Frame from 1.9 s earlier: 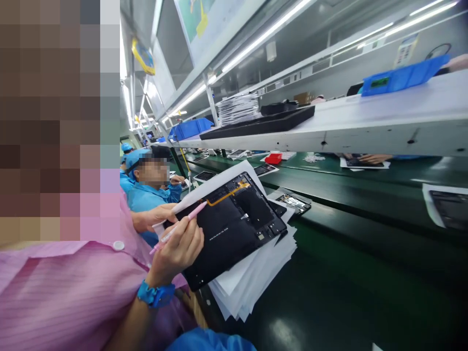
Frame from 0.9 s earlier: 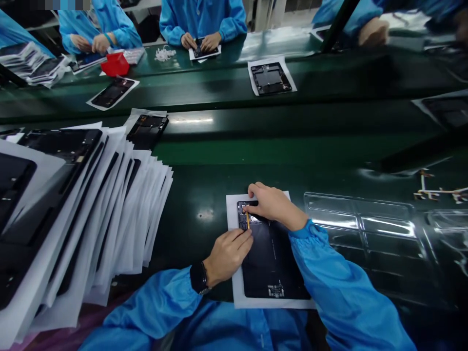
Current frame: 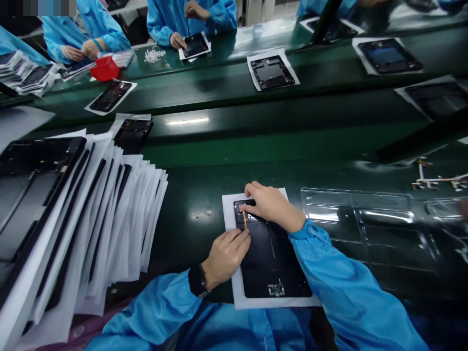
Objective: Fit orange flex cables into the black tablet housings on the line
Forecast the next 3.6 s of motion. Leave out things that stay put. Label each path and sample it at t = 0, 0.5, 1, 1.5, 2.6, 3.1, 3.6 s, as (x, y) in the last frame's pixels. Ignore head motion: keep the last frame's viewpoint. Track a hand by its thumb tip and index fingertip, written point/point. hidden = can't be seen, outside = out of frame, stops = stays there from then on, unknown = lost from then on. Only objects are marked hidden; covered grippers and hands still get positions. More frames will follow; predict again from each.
orange flex cable: (244, 219) (245, 222) (246, 225) (245, 226) (240, 227) (238, 228) (241, 232)
left hand: (247, 244)/(251, 239) (251, 252)/(252, 237) (229, 237)/(249, 236) (229, 240)/(246, 244) (240, 262)/(244, 220) (240, 264)/(244, 222) (241, 246)/(243, 218)
right hand: (243, 206)/(248, 196) (253, 201)/(250, 199) (276, 237)/(278, 241) (261, 247)/(255, 244) (248, 251)/(242, 254) (252, 249)/(248, 252) (268, 248)/(264, 242)

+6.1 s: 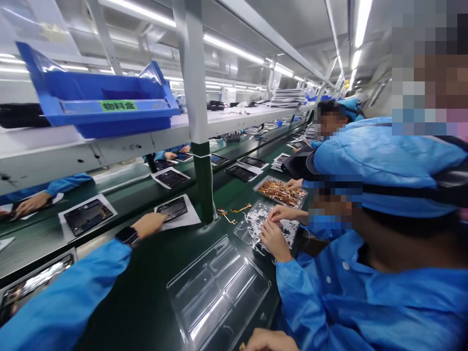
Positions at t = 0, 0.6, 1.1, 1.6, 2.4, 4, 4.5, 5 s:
black tablet housing on white sheet: (173, 209) (152, 285) outside outside outside outside stops
right hand: (246, 234)/(244, 234) outside outside (205, 333)/(205, 331) outside outside outside outside

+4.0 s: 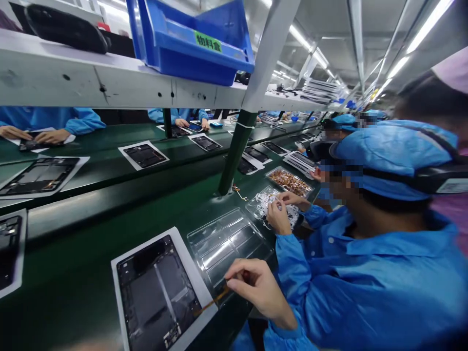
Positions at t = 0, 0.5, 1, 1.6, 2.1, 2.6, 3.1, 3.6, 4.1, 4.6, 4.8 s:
orange flex cable: (211, 304) (203, 297) (171, 283) (142, 279) (138, 274) (139, 273) (140, 277) stops
right hand: (228, 284)/(226, 281) (212, 286)/(211, 283) (165, 279)/(162, 277) (135, 267)/(133, 270) (127, 269)/(125, 266) (127, 269)/(137, 253) (126, 273)/(130, 258) (129, 269)/(135, 253) (126, 267)/(138, 252) (130, 268)/(138, 252) (130, 268)/(138, 252)

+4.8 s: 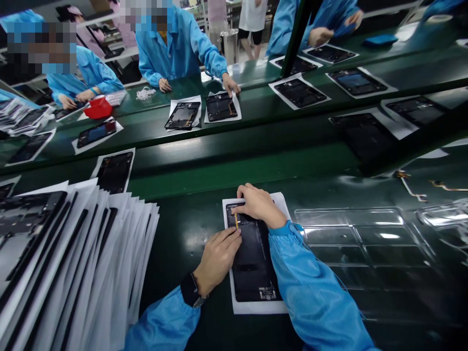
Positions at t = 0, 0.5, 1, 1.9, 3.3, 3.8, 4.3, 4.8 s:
black tablet housing on white sheet: (253, 253) (253, 253) (253, 253) (253, 253) (253, 253) (255, 242) (202, 177) (177, 163)
orange flex cable: (236, 220) (236, 226) (236, 227) (233, 227) (232, 228) (164, 159) stops
black tablet housing on white sheet: (366, 134) (366, 134) (366, 134) (366, 134) (366, 134) (366, 134) (366, 134) (332, 137)
orange flex cable: (449, 187) (449, 187) (449, 187) (449, 187) (449, 187) (449, 187) (355, 256) (358, 249)
left hand: (237, 244)/(243, 241) (239, 250)/(242, 236) (237, 256)/(243, 243) (229, 259)/(230, 241) (233, 265)/(229, 240) (238, 204)/(239, 199) (200, 147)/(201, 151) (305, 166)/(299, 160)
right hand: (234, 210)/(241, 200) (247, 196)/(239, 197) (259, 231)/(261, 237) (238, 249)/(234, 250) (237, 250)/(232, 247) (280, 282)/(276, 291) (375, 233)/(369, 232) (422, 259)/(413, 256)

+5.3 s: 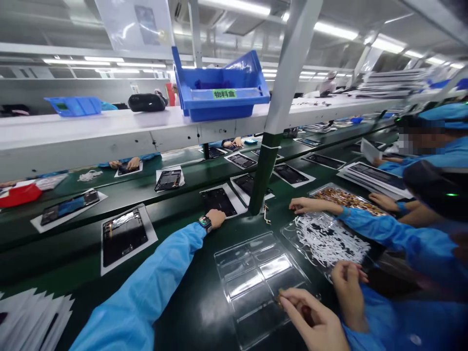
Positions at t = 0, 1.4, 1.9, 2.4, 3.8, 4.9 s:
black tablet housing on white sheet: (219, 203) (182, 322) (189, 322) (178, 326) stops
orange flex cable: (271, 301) hidden outside (128, 315) (134, 308) (144, 294)
left hand: (227, 221)/(225, 218) (175, 262)/(177, 267) (156, 269)/(158, 272) (155, 328)/(155, 308) (145, 325)/(154, 315) (154, 326)/(162, 320)

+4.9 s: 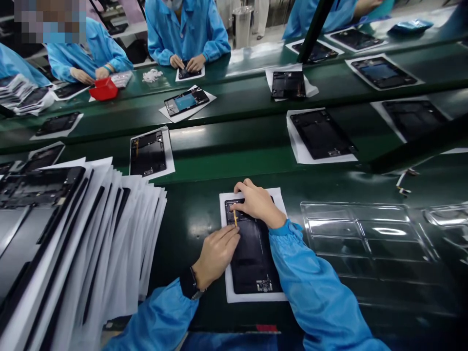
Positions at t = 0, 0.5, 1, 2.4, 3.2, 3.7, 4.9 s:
orange flex cable: (235, 217) (235, 217) (235, 220) (232, 222) (231, 223) (230, 223) (175, 142)
black tablet housing on white sheet: (322, 134) (322, 134) (322, 134) (322, 134) (322, 134) (322, 134) (308, 125)
left hand: (237, 240)/(241, 238) (237, 240)/(241, 239) (233, 243)/(240, 235) (231, 254)/(233, 231) (232, 254)/(232, 232) (232, 256)/(232, 230) (253, 161)/(252, 154)
right hand: (232, 207)/(237, 194) (232, 207)/(237, 194) (249, 199)/(239, 201) (236, 245)/(234, 247) (232, 247)/(231, 251) (233, 246)/(234, 251) unknown

